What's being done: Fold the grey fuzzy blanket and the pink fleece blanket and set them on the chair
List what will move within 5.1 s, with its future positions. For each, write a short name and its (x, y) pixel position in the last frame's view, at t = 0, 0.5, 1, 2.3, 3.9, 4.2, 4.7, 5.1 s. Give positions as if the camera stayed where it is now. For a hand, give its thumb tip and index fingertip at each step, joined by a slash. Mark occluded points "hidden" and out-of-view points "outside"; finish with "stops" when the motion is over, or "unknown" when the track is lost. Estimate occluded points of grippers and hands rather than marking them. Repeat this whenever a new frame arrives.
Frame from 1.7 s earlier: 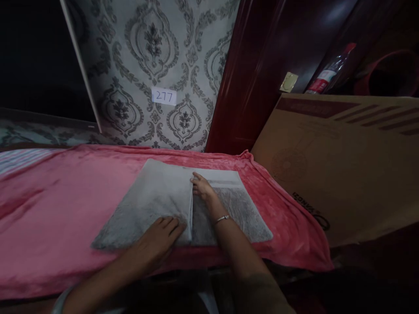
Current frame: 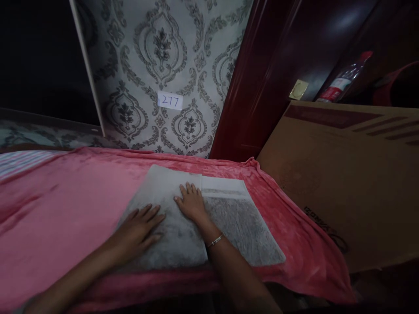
grey fuzzy blanket: (195, 220) (194, 220) (194, 214) hidden (172, 216) (172, 210) (167, 215) (167, 216)
left hand: (160, 231)/(166, 215) (175, 185)/(180, 180) (179, 187)/(186, 178) unknown
right hand: (175, 198)/(181, 187) (132, 254)/(126, 227) (137, 250)/(130, 225) (226, 218)/(221, 208) (168, 251)/(167, 238) (164, 238)/(159, 231) (146, 254)/(143, 250) (139, 262)/(139, 257)

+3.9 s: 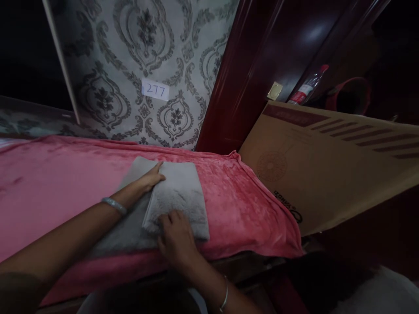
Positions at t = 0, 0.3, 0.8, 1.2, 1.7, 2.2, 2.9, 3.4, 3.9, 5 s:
left hand: (168, 176)/(165, 163) (163, 167)/(167, 156) (152, 174)/(155, 165) (150, 174)/(152, 164) (181, 190)/(186, 182) (181, 182)/(186, 173) (180, 173)/(181, 165) (163, 195)/(170, 184) (162, 175)/(164, 168) (187, 178)/(191, 172)
right hand: (159, 234)/(157, 223) (155, 222)/(150, 217) (136, 239)/(133, 236) (130, 246)/(130, 242) (134, 243)/(126, 222) (135, 243)/(126, 222) (135, 244)/(127, 224) (112, 270)/(99, 243) (110, 268)/(98, 242) unknown

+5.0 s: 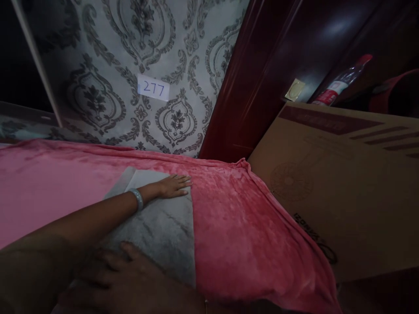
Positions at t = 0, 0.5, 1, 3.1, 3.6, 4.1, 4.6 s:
grey fuzzy blanket: (151, 227) (153, 225) (141, 234) (138, 248) (131, 241) (134, 237) (135, 238)
left hand: (186, 193)/(192, 184) (183, 180)/(187, 172) (109, 229)/(131, 218) outside/(92, 273) (58, 292)/(93, 261) unknown

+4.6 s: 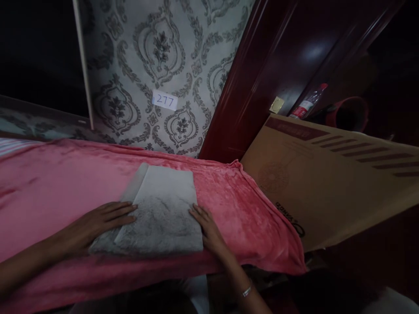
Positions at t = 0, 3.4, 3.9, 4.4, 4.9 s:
left hand: (107, 256)/(133, 221) (400, 226)/(391, 222) outside outside outside

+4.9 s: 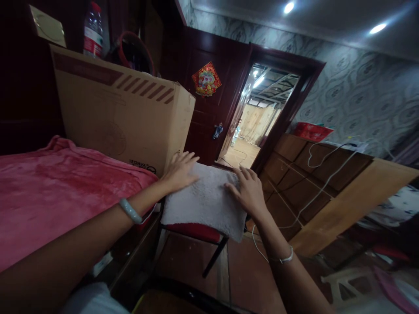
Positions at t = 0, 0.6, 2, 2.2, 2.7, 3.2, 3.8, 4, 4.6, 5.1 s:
grey fuzzy blanket: (204, 201) (206, 190) (125, 253) (125, 253) (125, 253) hidden hidden hidden hidden hidden
left hand: (199, 177)/(199, 159) (207, 200)/(213, 170) outside unknown
right hand: (225, 183)/(231, 170) (221, 198)/(226, 174) (198, 192)/(200, 172) (175, 198)/(176, 174) outside outside outside outside outside outside

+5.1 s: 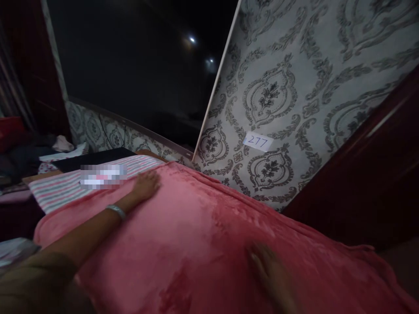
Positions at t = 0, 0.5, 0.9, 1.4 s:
left hand: (161, 184)/(161, 177) (176, 174)/(175, 170) (170, 165)/(167, 163) (198, 189)/(200, 184)
right hand: (254, 254)/(251, 245) (233, 231)/(234, 220) (232, 229)/(233, 218) (233, 228)/(233, 216)

